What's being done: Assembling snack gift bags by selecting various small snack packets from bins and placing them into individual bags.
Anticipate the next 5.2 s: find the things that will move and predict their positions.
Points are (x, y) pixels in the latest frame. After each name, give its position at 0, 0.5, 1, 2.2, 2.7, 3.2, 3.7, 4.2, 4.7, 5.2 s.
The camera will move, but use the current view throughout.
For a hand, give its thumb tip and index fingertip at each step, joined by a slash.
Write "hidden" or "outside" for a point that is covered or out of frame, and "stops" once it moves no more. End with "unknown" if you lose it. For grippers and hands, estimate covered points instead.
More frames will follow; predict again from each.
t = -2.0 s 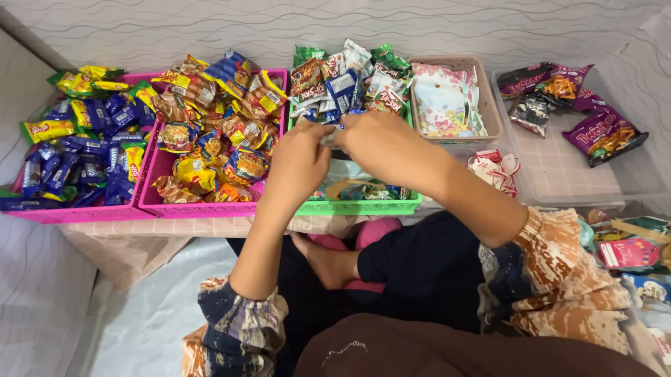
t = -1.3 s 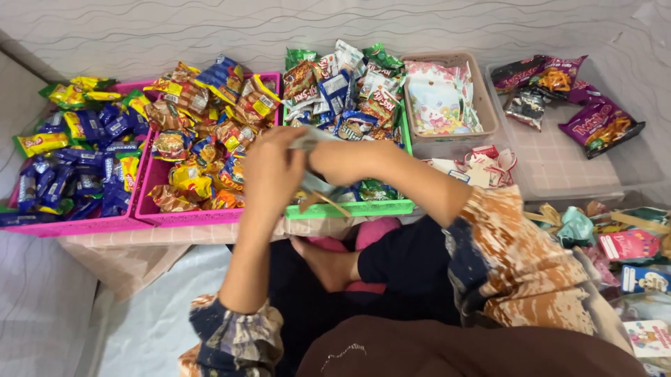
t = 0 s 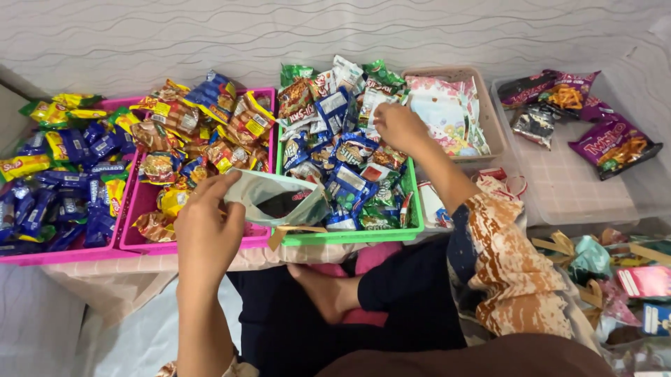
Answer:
mint drawstring gift bag with gold ribbon: (278, 201) (276, 205) (299, 228) (298, 231) (294, 233) (154, 236) (141, 230) (150, 225) (173, 226) (196, 246)
white and green snack packet: (377, 106) (371, 110) (373, 121) hidden hidden hidden hidden hidden (118, 220) hidden
yellow and orange snack packet: (230, 156) (230, 156) (230, 156) (230, 156) (230, 156) (230, 156) (230, 156) (217, 152) (225, 145) (253, 192)
left hand: (231, 208)/(241, 173) (233, 213)/(244, 180) (268, 232)/(283, 197) (280, 257)/(298, 221) (283, 260)/(291, 218) (144, 257)/(137, 209) (99, 257)/(82, 217) (115, 249)/(105, 213) (142, 247)/(135, 209) (174, 259)/(170, 220)
right hand: (380, 127)/(378, 118) (368, 126)/(378, 103) (373, 125)/(374, 111) (307, 249)/(302, 253) (274, 249)/(281, 248) (183, 244)/(184, 249) (215, 142)/(207, 138) (214, 180)/(206, 164) (223, 139)/(229, 106) (244, 192)/(243, 167)

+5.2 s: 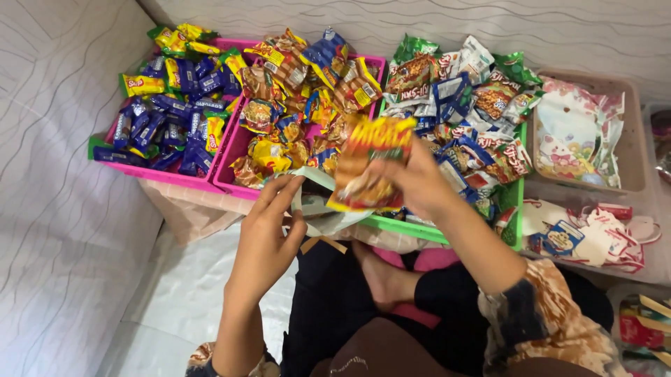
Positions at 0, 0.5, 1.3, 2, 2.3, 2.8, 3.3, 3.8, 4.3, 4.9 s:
mint drawstring gift bag with gold ribbon: (320, 207) (314, 205) (289, 181) (287, 182) (287, 188) (290, 183) (215, 207) (136, 270) (146, 235) (155, 222)
yellow and orange snack packet: (370, 164) (318, 207) hidden hidden hidden hidden (224, 201) (137, 267) (145, 234) (154, 221)
left hand: (298, 214)/(302, 175) (293, 222)/(301, 187) (271, 212)/(275, 173) (280, 214)/(280, 171) (275, 213)/(274, 171) (277, 215)/(273, 173) (180, 232)/(172, 180) (108, 292)/(93, 256) (120, 260)/(108, 231) (132, 245)/(123, 217)
right hand: (372, 164)/(371, 137) (346, 214)/(327, 189) (300, 172)/(297, 172) (298, 186)/(294, 179) (303, 188)/(302, 189) (303, 183)/(307, 189) (251, 176)/(229, 177) (224, 155)/(218, 152) (211, 146)/(205, 148) (211, 125)/(209, 124)

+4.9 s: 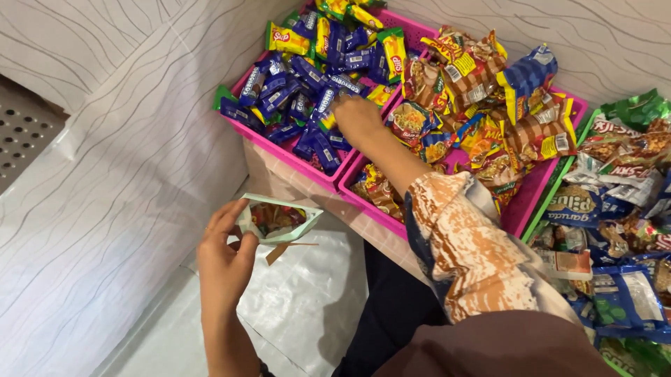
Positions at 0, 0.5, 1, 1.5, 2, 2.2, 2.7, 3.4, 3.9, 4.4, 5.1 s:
mint drawstring gift bag with gold ribbon: (278, 220) (295, 232) (367, 289) (449, 299) (519, 320) (552, 333) (643, 364) (648, 370) (668, 374) (651, 364) (659, 351)
yellow and orange snack packet: (277, 218) (292, 227) hidden hidden hidden hidden hidden hidden hidden hidden hidden
yellow and green snack bar: (332, 116) (310, 138) (372, 246) (439, 277) hidden hidden hidden hidden outside (642, 375) (668, 357)
left hand: (250, 239)/(248, 203) (255, 249)/(256, 203) (332, 294)/(347, 239) (432, 328)/(454, 273) (514, 365)/(565, 315) outside/(632, 335) (637, 358)/outside (618, 324)/(646, 285) (635, 354)/outside outside/(578, 366) outside
right hand: (344, 113)/(341, 110) (310, 139)/(316, 119) (383, 280)/(384, 237) (482, 312)/(474, 279) (489, 316)/(494, 317) (525, 334)/(536, 349) outside outside outside outside outside

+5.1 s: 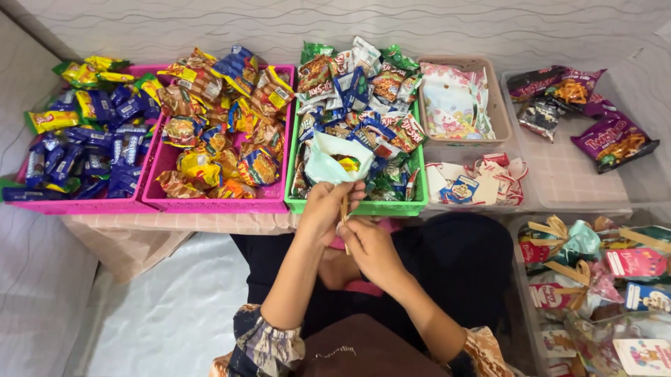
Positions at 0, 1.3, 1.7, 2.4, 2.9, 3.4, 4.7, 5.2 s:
mint drawstring gift bag with gold ribbon: (338, 162) (347, 159) (351, 164) (337, 162) (341, 160) (347, 162) (352, 159) (354, 159)
left hand: (353, 181)/(352, 188) (355, 182)/(368, 181) (360, 178)/(356, 197) (346, 171)/(356, 171) (345, 171)/(366, 163) (336, 175)/(349, 174) (352, 214)/(360, 208) (358, 219)/(365, 212)
right hand: (340, 228)/(346, 247) (382, 193)/(388, 187) (348, 219)/(346, 222) (348, 240)/(346, 239) (351, 233)/(348, 237) (360, 235)/(354, 235) (485, 210)/(474, 210) (501, 173)/(496, 170)

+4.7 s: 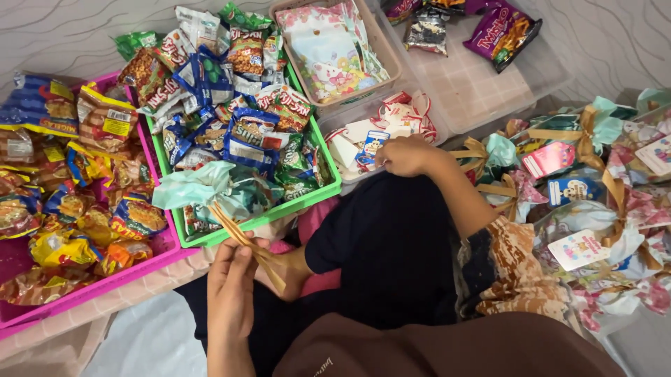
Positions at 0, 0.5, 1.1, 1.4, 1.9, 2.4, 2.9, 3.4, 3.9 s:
mint drawstring gift bag with gold ribbon: (210, 191) (209, 193) (207, 193) (209, 194) (208, 193) (203, 200) (198, 201) (188, 208) (179, 218)
pink gift tag with string: hidden hidden hidden hidden hidden (342, 159) (241, 252) hidden hidden
left hand: (243, 250)/(252, 235) (251, 255)/(258, 239) (251, 258)/(257, 242) (251, 260)/(257, 243) (254, 261)/(255, 245) (342, 214)/(353, 207) (234, 234)/(199, 236) (224, 244)/(220, 243) (239, 249)/(234, 238)
right hand: (392, 165)/(383, 167) (390, 130)/(384, 128) (393, 116)/(393, 111) (398, 103)/(398, 96) (408, 91)/(411, 87) (393, 113)/(396, 114) (295, 215)/(292, 211) (261, 241)/(256, 240) (255, 255)/(248, 260)

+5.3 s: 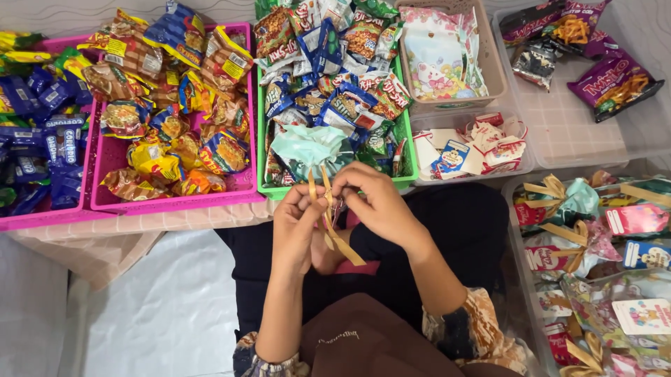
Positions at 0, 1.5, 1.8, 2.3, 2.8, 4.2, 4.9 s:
mint drawstring gift bag with gold ribbon: (311, 150) (319, 152) (321, 155) (319, 156) (317, 161) stops
pink gift tag with string: hidden hidden hidden hidden hidden (358, 198) (356, 211)
left hand: (325, 201)/(322, 191) (326, 184)/(325, 180) (322, 183)/(332, 181) (332, 196)/(329, 189) (330, 200)/(329, 192) (322, 204)/(321, 193) (325, 195)/(326, 190)
right hand: (343, 192)/(335, 197) (310, 250)/(309, 242) (313, 252)/(308, 246) (315, 250)/(314, 247) (339, 214)/(338, 195) (366, 176)/(373, 171) (337, 207)/(340, 204)

